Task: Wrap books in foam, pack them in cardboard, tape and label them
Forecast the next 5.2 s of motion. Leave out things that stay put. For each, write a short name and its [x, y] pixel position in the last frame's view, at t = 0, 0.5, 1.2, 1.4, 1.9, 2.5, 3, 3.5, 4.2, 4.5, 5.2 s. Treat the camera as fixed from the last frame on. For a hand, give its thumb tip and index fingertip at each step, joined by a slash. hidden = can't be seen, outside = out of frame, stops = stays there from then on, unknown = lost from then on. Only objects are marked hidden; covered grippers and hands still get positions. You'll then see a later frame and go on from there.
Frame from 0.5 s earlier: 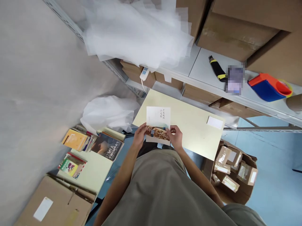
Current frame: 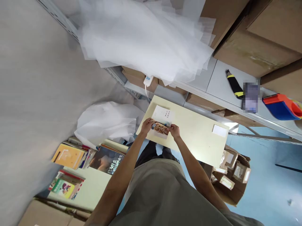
white illustrated book: [161, 122] [160, 113] [162, 111] stops
white foam sheet: hidden hidden [105, 122] [105, 120] [112, 114] [161, 121] [192, 139] [192, 137] [190, 133] [180, 131] [179, 130]
left hand: [155, 120]/[153, 122] [148, 112]/[148, 111] [98, 122]/[92, 118] [91, 126]/[89, 120] [101, 117]/[104, 120] [157, 113]/[157, 111] [186, 127]/[183, 127] [202, 125]/[198, 127] [174, 116]/[173, 115] [165, 113]/[167, 112] [164, 120]/[166, 116]
right hand: [167, 125]/[168, 126] [163, 117]/[165, 117] [119, 118]/[119, 117] [119, 119]/[118, 119] [120, 122]/[122, 110] [179, 125]/[178, 124] [205, 144]/[203, 141] [194, 150]/[198, 138] [219, 149]/[215, 139] [203, 149]/[200, 140] [188, 147]/[194, 140]

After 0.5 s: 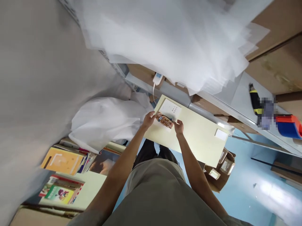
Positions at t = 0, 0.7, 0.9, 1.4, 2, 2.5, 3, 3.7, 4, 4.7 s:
white foam sheet: hidden [107, 123] [106, 122] [121, 119] [179, 132] [203, 148] [204, 146] [201, 142] [188, 136] [184, 133]
left hand: [157, 115]/[156, 114] [99, 124]/[90, 118] [90, 128]/[86, 120] [112, 126]/[115, 129] [181, 127]/[177, 122] [202, 138]/[197, 137] [221, 140]/[216, 141] [188, 124]/[186, 123] [175, 118]/[176, 117] [173, 125]/[174, 119]
right hand: [172, 121]/[173, 120] [126, 121]/[125, 120] [126, 123]/[125, 122] [129, 127]/[130, 113] [198, 138]/[195, 135] [214, 152]/[210, 148] [200, 155]/[204, 143] [225, 157]/[223, 147] [207, 153]/[205, 144] [191, 149]/[196, 142]

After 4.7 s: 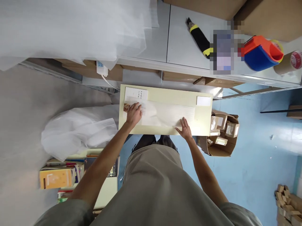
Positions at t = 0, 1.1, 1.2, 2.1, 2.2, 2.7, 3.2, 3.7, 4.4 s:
white illustrated book: [135, 100] [135, 103] [135, 103] [118, 98] [121, 106] [178, 119] [175, 115] stops
left hand: [141, 111]/[143, 105] [126, 110]/[125, 104] [124, 110]/[124, 105] [117, 106]/[113, 112] [116, 112]/[111, 120] [171, 122]/[168, 124] [168, 120]/[165, 119] [170, 120]/[165, 120] [163, 121]/[163, 118]
right hand: [175, 128]/[180, 119] [141, 118]/[143, 120] [142, 118]/[144, 120] [140, 117]/[144, 119] [144, 116]/[145, 119] [189, 120]/[186, 120] [184, 116]/[182, 115] [192, 119]/[192, 119] [177, 120]/[177, 121]

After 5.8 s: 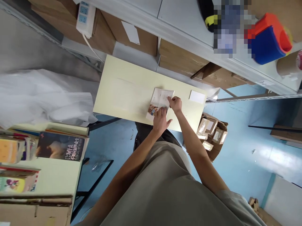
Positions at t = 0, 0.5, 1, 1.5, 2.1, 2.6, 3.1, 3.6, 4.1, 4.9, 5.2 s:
white illustrated book: [159, 104] [155, 105] [141, 102] [139, 103] [139, 100] [139, 102] [139, 101] [140, 100] [153, 101] [131, 97] [121, 88]
white foam sheet: [144, 99] [144, 101] [139, 101] [135, 101] [133, 98] [137, 100] [139, 102] [140, 100] [153, 101] [131, 97] [121, 88]
left hand: [167, 118]/[166, 108] [157, 116]/[158, 109] [138, 114]/[136, 113] [129, 113]/[129, 113] [118, 96]/[115, 90] [126, 96]/[125, 96] [132, 98]/[130, 96] [135, 100]/[129, 97] [151, 110]/[148, 105] [114, 87]/[123, 94] [108, 84]/[113, 85]
right hand: [168, 97]/[171, 102] [164, 101]/[157, 99] [140, 92]/[144, 85] [135, 92]/[133, 85] [145, 104]/[151, 99] [145, 108]/[148, 105] [146, 109]/[148, 105] [144, 110]/[149, 103] [147, 103]/[152, 101] [138, 98]/[139, 96] [127, 89]/[132, 90]

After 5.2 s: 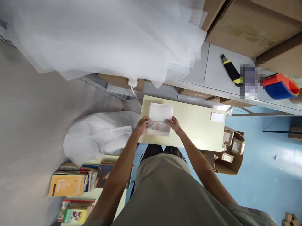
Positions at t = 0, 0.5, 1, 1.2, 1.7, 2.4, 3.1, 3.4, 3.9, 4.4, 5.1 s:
white illustrated book: [159, 119] [155, 115] stops
white foam sheet: [159, 119] [155, 115] stops
brown cardboard box: outside outside outside outside outside outside outside outside outside [186, 211] [210, 143]
left hand: [151, 118]/[151, 117] [146, 117]/[145, 113] [139, 147]/[133, 142] [141, 176]/[134, 170] outside outside outside outside outside outside/[133, 225] [177, 133]/[175, 123]
right hand: [166, 120]/[167, 119] [163, 117]/[164, 116] [168, 134]/[168, 129] [167, 152]/[166, 145] [157, 207]/[154, 190] outside outside outside outside/[152, 206] [230, 187]/[226, 174] [239, 158]/[240, 152]

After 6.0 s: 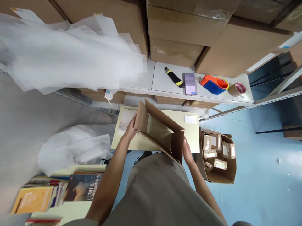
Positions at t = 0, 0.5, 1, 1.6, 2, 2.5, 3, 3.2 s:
brown cardboard box: [159, 131] [164, 127] [165, 125] [165, 126] stops
left hand: [137, 115]/[142, 112] [144, 121]/[143, 114] [148, 124]/[144, 118] [142, 142]/[143, 128] [148, 130]/[144, 119] [152, 126]/[146, 108] [147, 127]/[149, 126] [147, 126]/[149, 126]
right hand: [184, 139]/[181, 132] [186, 129]/[184, 122] [182, 124]/[181, 120] [188, 146]/[188, 130] [186, 131]/[188, 126] [185, 131]/[195, 117] [185, 130]/[184, 126] [186, 130]/[184, 126]

